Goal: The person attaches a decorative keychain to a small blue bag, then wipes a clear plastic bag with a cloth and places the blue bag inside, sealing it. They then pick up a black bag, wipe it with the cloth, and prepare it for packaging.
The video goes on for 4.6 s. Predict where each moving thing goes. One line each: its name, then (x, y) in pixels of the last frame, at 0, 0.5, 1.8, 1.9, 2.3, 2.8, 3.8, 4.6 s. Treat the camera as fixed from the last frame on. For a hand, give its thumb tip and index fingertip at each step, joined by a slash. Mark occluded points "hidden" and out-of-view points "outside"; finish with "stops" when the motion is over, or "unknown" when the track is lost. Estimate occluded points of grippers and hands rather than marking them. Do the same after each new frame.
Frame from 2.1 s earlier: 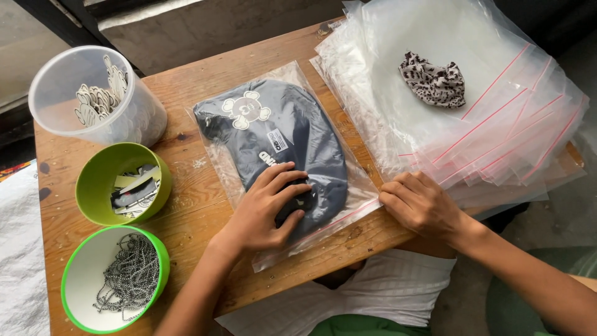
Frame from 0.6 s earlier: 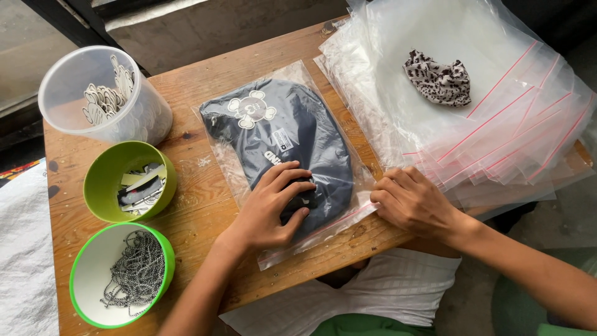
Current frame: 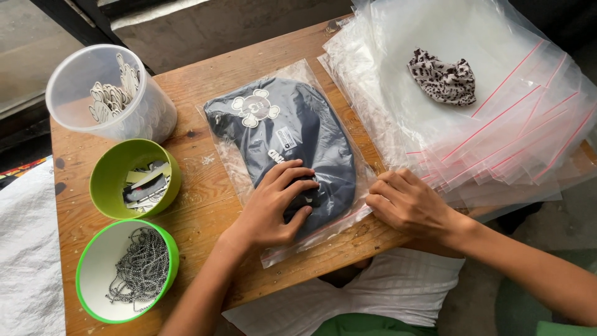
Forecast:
right hand: (370, 199)/(372, 201) (367, 204)/(366, 205) (356, 209)/(357, 211) (356, 210)/(357, 211) (350, 212)/(351, 213) (346, 216)/(344, 216) (337, 219)/(335, 219) (331, 222)/(327, 221)

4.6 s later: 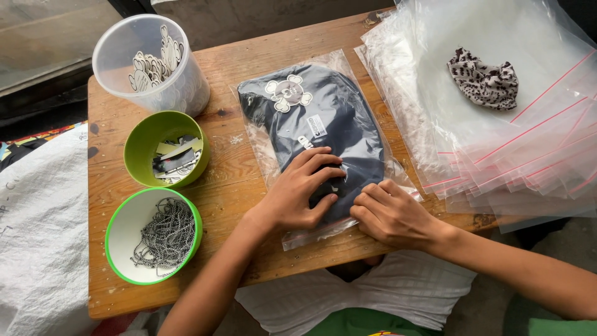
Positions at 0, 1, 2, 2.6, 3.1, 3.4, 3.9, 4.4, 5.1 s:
left hand: (334, 198)/(344, 175) (334, 197)/(343, 175) (335, 198)/(343, 176) (335, 195)/(344, 176) (332, 187)/(345, 172) (330, 187)/(342, 175) (330, 186)/(341, 174) (330, 185)/(341, 173) (328, 190)/(339, 181)
right hand: (358, 212)/(354, 210) (345, 216)/(346, 215) (335, 221)/(337, 218) (329, 224)/(328, 219) (325, 228)/(327, 223) (324, 228)/(327, 223) (321, 227)/(323, 223) (313, 232)/(315, 226) (305, 243)/(312, 236)

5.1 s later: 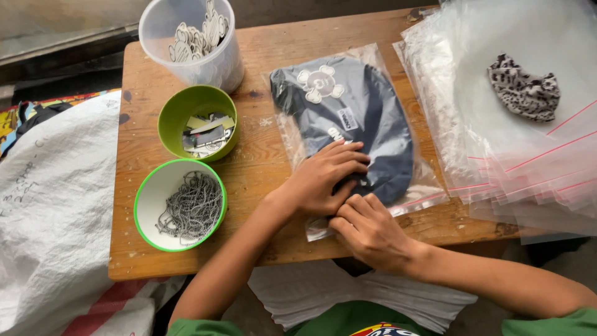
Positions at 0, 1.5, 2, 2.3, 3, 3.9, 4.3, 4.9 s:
blue bag in clear zip plastic bag: (348, 136) (383, 173) (353, 181) (352, 182) (349, 180) (351, 180) stops
left hand: (354, 183)/(366, 174) (374, 200)/(394, 181) (312, 175)/(321, 167) (361, 165)/(370, 125) (339, 172)/(344, 131) (347, 162)/(365, 132) (346, 165)/(365, 136) (352, 168)/(365, 141)
right hand: (327, 231)/(334, 225) (429, 128)/(394, 147) (346, 208)/(347, 174) (340, 218)/(346, 163) (333, 217)/(347, 153) (333, 221)/(353, 162) (334, 222)/(353, 165) (357, 215)/(354, 186)

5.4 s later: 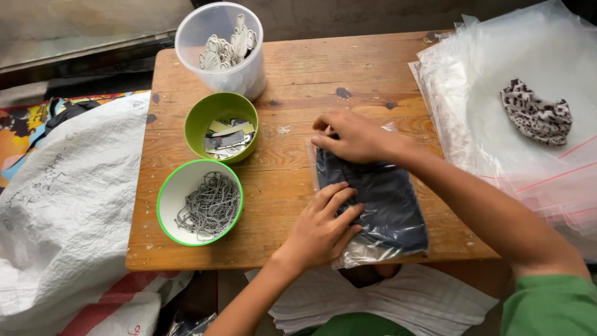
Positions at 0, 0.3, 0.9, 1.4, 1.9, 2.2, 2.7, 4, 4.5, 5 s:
blue bag in clear zip plastic bag: (368, 196) (368, 193) (366, 192) (370, 195) (370, 198) (372, 201) (373, 204) outside outside hidden
left hand: (361, 225)/(363, 207) (360, 224)/(360, 207) (359, 222)/(359, 205) (360, 223)/(361, 207) (361, 226)/(361, 210) (361, 229)/(361, 211) (326, 206)/(330, 190) outside outside outside
right hand: (314, 141)/(316, 135) (316, 135)/(322, 143) (316, 140)/(324, 147) (318, 145)/(327, 150) (317, 151)/(329, 150) (318, 152)/(328, 156) (314, 155)/(320, 126) (216, 326)/(192, 304) (366, 259)/(347, 235) outside

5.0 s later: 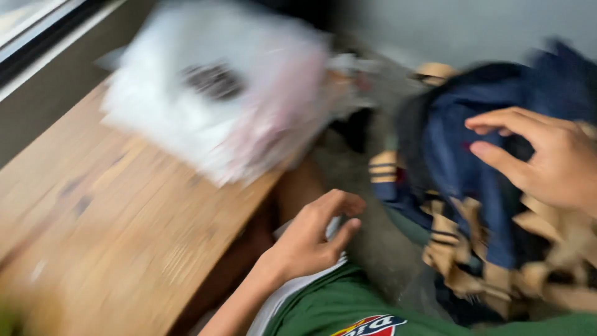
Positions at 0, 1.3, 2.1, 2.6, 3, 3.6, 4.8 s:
black bag with tan strap: hidden outside (509, 101) (169, 93) (131, 124) (133, 126) (106, 119)
left hand: (354, 222)/(359, 210) outside (359, 98)/(360, 106) (80, 181)/(83, 181) (101, 201)/(62, 194) (196, 153)/(195, 147) (169, 148)/(160, 139)
right hand: (474, 144)/(467, 124) outside outside (264, 66)/(266, 36) (216, 112)/(206, 95) (227, 122)/(232, 121) (179, 110)/(182, 118)

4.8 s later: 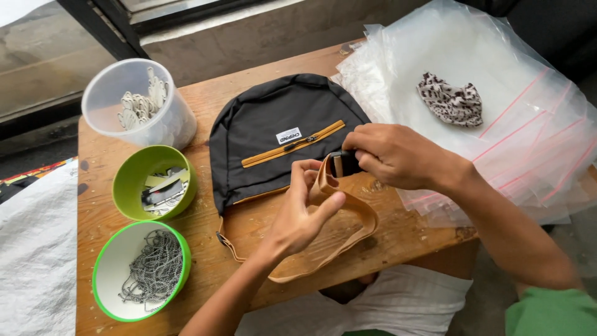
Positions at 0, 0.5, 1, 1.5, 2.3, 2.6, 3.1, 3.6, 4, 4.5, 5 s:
black bag with tan strap: (285, 138) (286, 134) (286, 139) (287, 139) (284, 139) (286, 140) (286, 142) (292, 147) (293, 145) (293, 139) (298, 141)
left hand: (341, 197)/(323, 173) (312, 191)/(330, 184) (360, 190)/(360, 194) (321, 185)/(321, 203) (327, 186)/(330, 200) (329, 184)/(332, 197) (314, 191)/(301, 207) (298, 174)/(294, 198) (294, 194)/(289, 180) (290, 165)/(285, 165) (304, 171)/(299, 173)
right hand: (359, 154)/(355, 160) (348, 151)/(348, 159) (373, 113)/(362, 113) (328, 197)/(330, 169) (361, 144)/(340, 143) (354, 166)/(320, 153) (350, 160)/(342, 134) (333, 196)/(321, 178) (329, 195)/(323, 177) (321, 192)/(324, 173) (319, 155)/(328, 164)

